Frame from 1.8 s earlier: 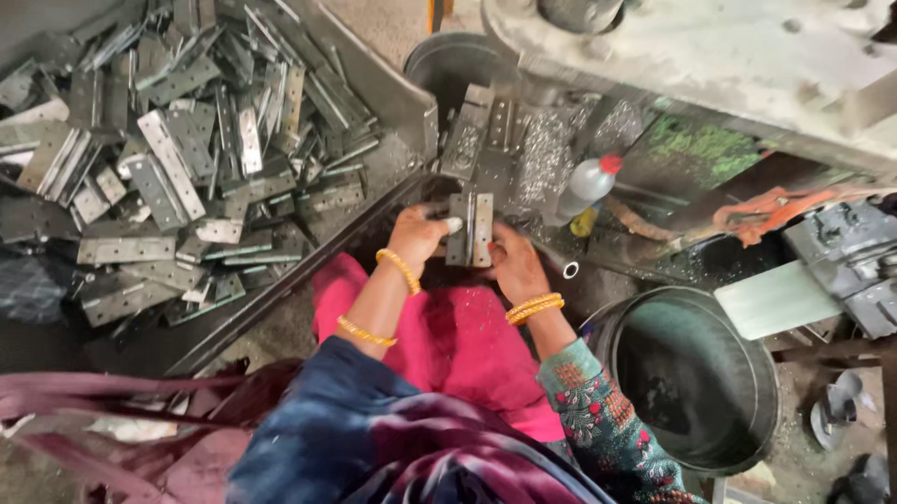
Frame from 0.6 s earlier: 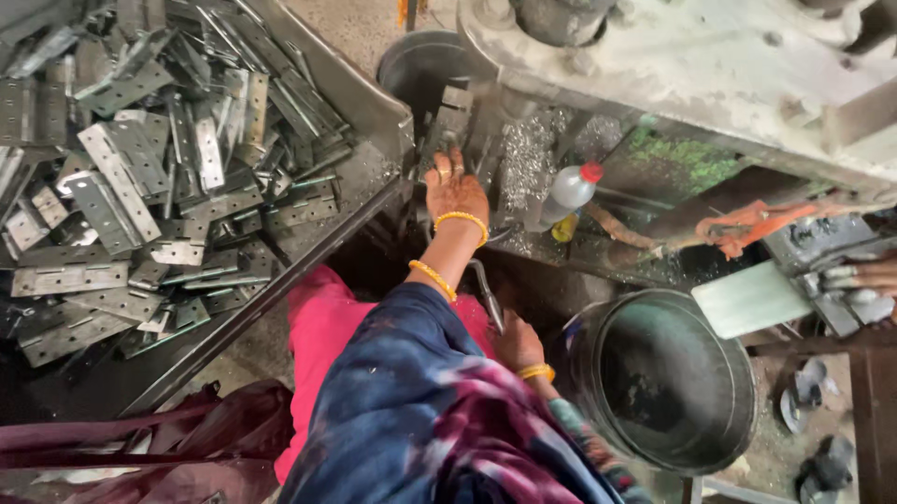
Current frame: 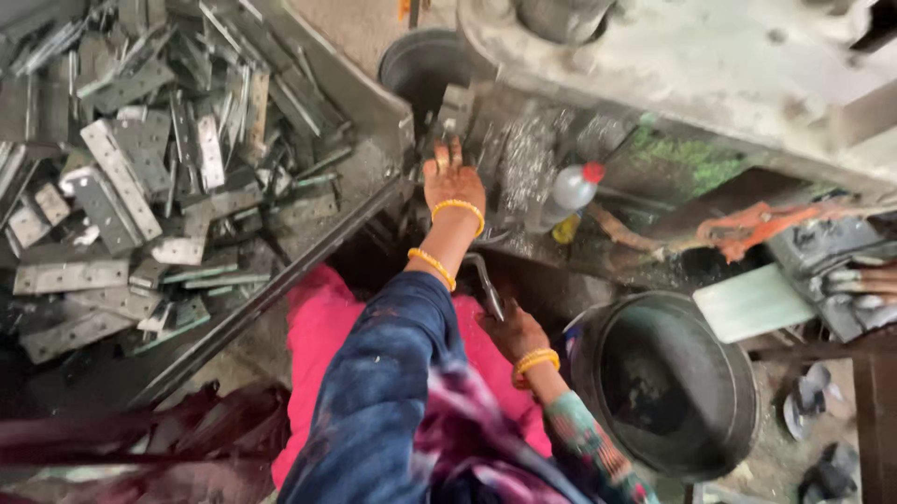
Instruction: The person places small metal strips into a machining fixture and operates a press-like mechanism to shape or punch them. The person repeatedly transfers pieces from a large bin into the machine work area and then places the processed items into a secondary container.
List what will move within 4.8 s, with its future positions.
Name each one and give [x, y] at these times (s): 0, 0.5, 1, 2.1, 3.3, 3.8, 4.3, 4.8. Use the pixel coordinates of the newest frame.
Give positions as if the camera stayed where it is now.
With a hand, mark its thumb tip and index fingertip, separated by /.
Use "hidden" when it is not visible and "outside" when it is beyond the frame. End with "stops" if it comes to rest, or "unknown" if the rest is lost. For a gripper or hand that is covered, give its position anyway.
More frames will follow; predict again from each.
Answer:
bent metal lever handle: [486, 284] [491, 282] [510, 260] [488, 293] [486, 305] [492, 300] [482, 290] [456, 279]
steel hinge with holes: [454, 147] [459, 142] [480, 153] [454, 173] [450, 148] [460, 148] [448, 140] hidden
left hand: [472, 178]/[466, 168] [471, 178]/[468, 166] [504, 178]/[498, 161] [470, 196]/[461, 190] [472, 171]/[464, 161] [476, 167]/[469, 156] [447, 173]/[440, 158] [182, 150]/[174, 144]
right hand: [483, 311]/[502, 305] [486, 302]/[514, 286] [512, 264]/[533, 245] [486, 323]/[501, 314] [495, 303]/[515, 299] [497, 310]/[512, 301] [498, 313]/[508, 299] [480, 318]/[497, 310]

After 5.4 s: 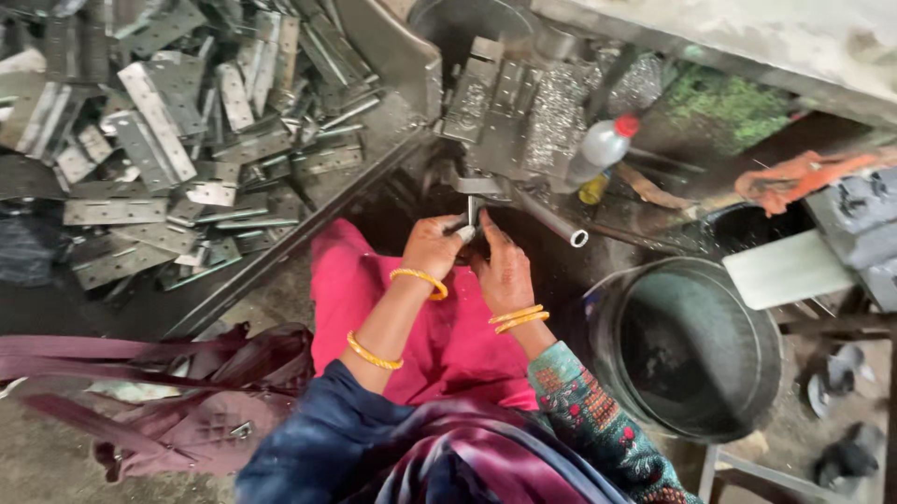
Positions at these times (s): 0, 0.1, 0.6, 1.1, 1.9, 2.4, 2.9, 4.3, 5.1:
bent metal lever handle: [533, 207] [533, 207] [533, 207] [522, 226] [508, 246] [512, 253] [503, 257] [515, 237] [501, 262]
steel hinge with holes: [468, 228] [480, 220] [492, 176] [485, 158] [476, 119] [483, 125] [480, 105] [481, 132] [475, 140]
left hand: [468, 230]/[474, 218] [476, 213]/[479, 208] [486, 163]/[485, 151] [494, 187]/[487, 175] [491, 151]/[485, 142] [495, 145]/[490, 139] [500, 131]/[497, 123] [493, 160]/[483, 156] [489, 164]/[481, 158]
right hand: [469, 250]/[484, 206] [478, 232]/[488, 199] [506, 182]/[506, 152] [521, 259]/[538, 246] [509, 287]/[523, 285] [504, 293]/[523, 285] [505, 290]/[523, 283] [512, 269]/[528, 263] [503, 294]/[520, 290]

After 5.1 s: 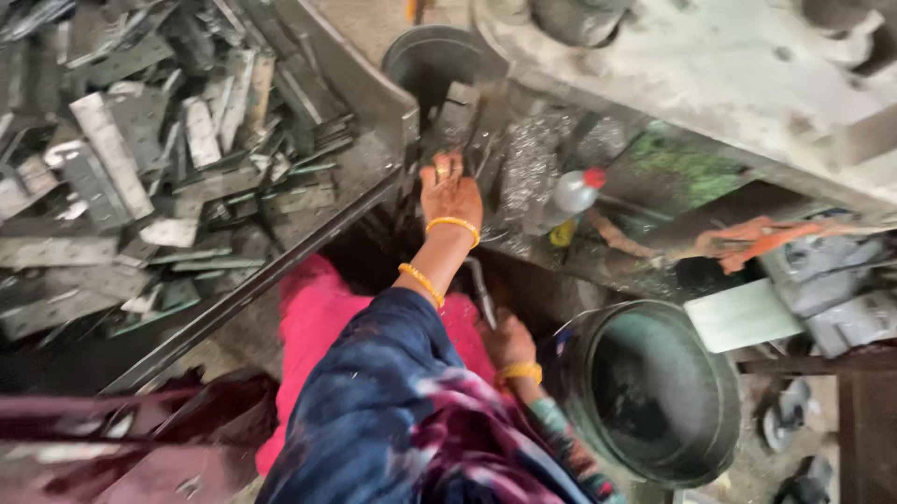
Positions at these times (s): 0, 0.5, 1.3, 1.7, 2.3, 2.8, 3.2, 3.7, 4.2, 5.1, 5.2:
bent metal lever handle: [478, 284] [482, 274] [476, 256] [478, 246] [510, 226] [500, 261] [491, 264] [488, 267] [488, 263] [491, 264] [488, 274]
steel hinge with holes: hidden hidden hidden [208, 159] [459, 233] [466, 179] [460, 152] [456, 153] [453, 146] [464, 133] [469, 128]
left hand: [467, 186]/[459, 178] [466, 166]/[462, 150] [219, 129]/[195, 119] [246, 171]/[229, 168] [455, 225]/[453, 230] [480, 204]/[473, 198] [473, 182]/[466, 173] [477, 183]/[468, 177] [470, 178]/[464, 167] [482, 161]/[476, 155] [486, 157]/[481, 151]
right hand: [479, 315]/[496, 310] [475, 310]/[493, 308] [478, 301]/[501, 291] [468, 279]/[490, 248] [477, 247]/[480, 234] [505, 290]/[519, 269] [496, 295]/[510, 285] [498, 298]/[511, 288] [492, 293]/[511, 287] [492, 298]/[509, 288] [488, 308]/[506, 293]

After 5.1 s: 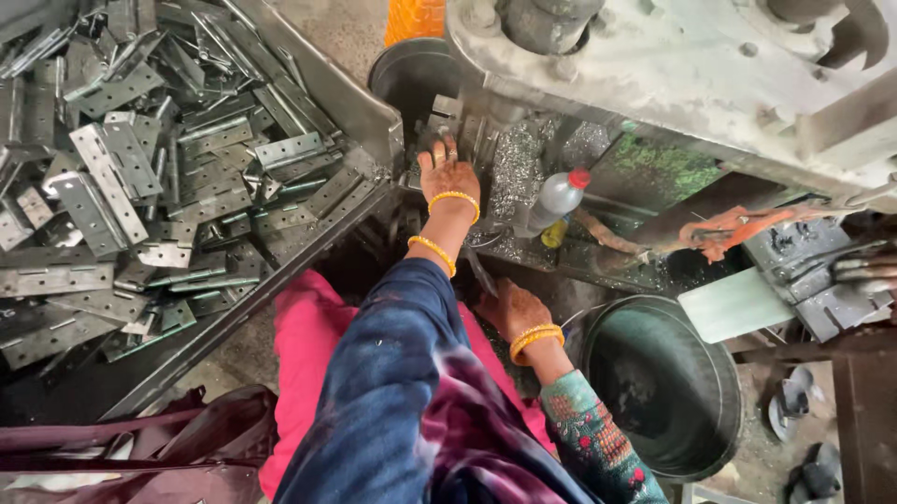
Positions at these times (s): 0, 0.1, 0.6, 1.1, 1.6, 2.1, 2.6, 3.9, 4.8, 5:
bent metal lever handle: [479, 272] [477, 281] [487, 257] [486, 258] [480, 290] [478, 275] [474, 285] [474, 281] [476, 279] [472, 286]
steel hinge with holes: [444, 144] [449, 138] [446, 205] [452, 178] [444, 169] [442, 151] [437, 157] hidden hidden hidden
steel hinge with holes: [292, 153] [292, 153] [292, 153] [292, 153] [292, 153] [292, 153] [292, 153] [432, 186] [434, 164] [427, 173]
left hand: [463, 170]/[458, 164] [467, 167]/[463, 160] [473, 236]/[458, 205] [466, 194]/[461, 179] [461, 189]/[452, 182] [460, 184]/[451, 178] [453, 181]/[448, 173] [447, 198]/[453, 171] [448, 195]/[442, 172] [451, 200]/[443, 185]
right hand: [482, 305]/[500, 294] [479, 316]/[496, 299] [487, 282]/[508, 274] [488, 285]/[510, 278] [481, 320]/[500, 309] [480, 308]/[494, 300] [477, 314]/[493, 305] [480, 311]/[496, 303] [479, 309]/[494, 302] [480, 313]/[495, 309]

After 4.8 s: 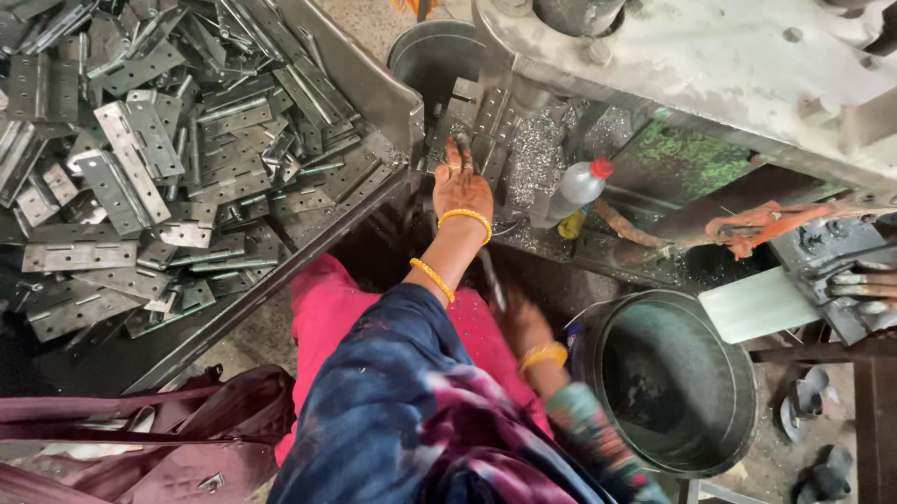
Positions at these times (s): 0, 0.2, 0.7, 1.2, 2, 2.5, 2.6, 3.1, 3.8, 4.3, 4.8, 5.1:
bent metal lever handle: [491, 273] [486, 280] [491, 266] [496, 261] [500, 262] [500, 255] [497, 269] [497, 275] [499, 265] stops
steel hinge with holes: [461, 154] [453, 163] [457, 143] [465, 132] [491, 149] [464, 168] [465, 160] [465, 144] [461, 141] stops
left hand: [467, 188]/[462, 166] [469, 194]/[462, 179] [471, 179]/[465, 165] [480, 166]/[474, 149] [515, 176]/[511, 164] [480, 192]/[476, 188] [483, 185]/[476, 179] [486, 176]/[481, 168] [482, 170]/[477, 163] [482, 165]/[479, 158] [485, 161]/[479, 152] [485, 152]/[482, 142]
right hand: [492, 303]/[507, 297] [493, 307]/[508, 304] [503, 298]/[516, 285] [499, 293]/[517, 288] [498, 282]/[521, 277] [506, 287]/[524, 278] [500, 300]/[517, 291] [496, 304]/[515, 299] [502, 299]/[519, 295] [518, 287]/[532, 281] [501, 296]/[517, 291] [503, 299]/[521, 290]

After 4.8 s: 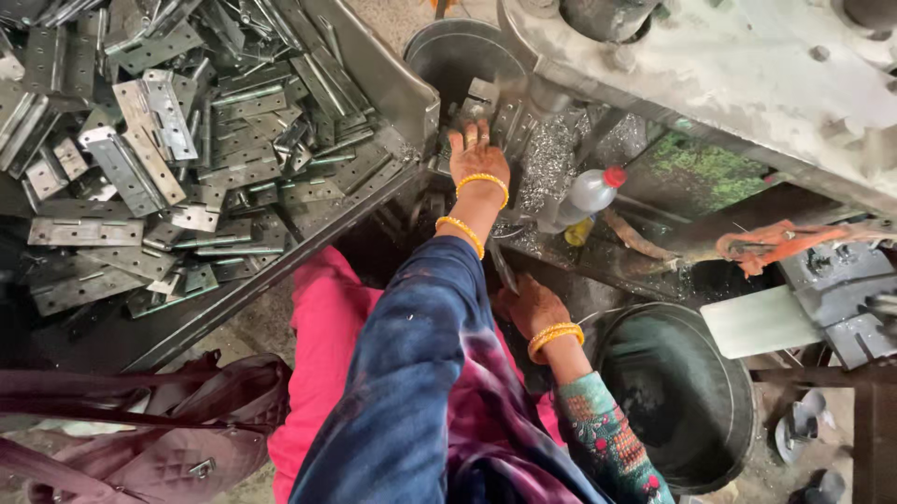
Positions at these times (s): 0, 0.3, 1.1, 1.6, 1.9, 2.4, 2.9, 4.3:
bent metal lever handle: [502, 263] [505, 267] [505, 271] [506, 267] [493, 268] [503, 265] [493, 281] [498, 273]
steel hinge with holes: [475, 133] [474, 132] [410, 145] hidden hidden hidden hidden hidden
steel hinge with holes: hidden hidden hidden [361, 134] [456, 183] [485, 183] [470, 160] [472, 144]
left hand: [494, 160]/[488, 150] [495, 151]/[492, 141] [438, 174]/[439, 153] [373, 156]/[372, 142] [478, 190]/[479, 184] [500, 212]/[484, 203] [484, 192]/[478, 175] [477, 168]/[472, 142]

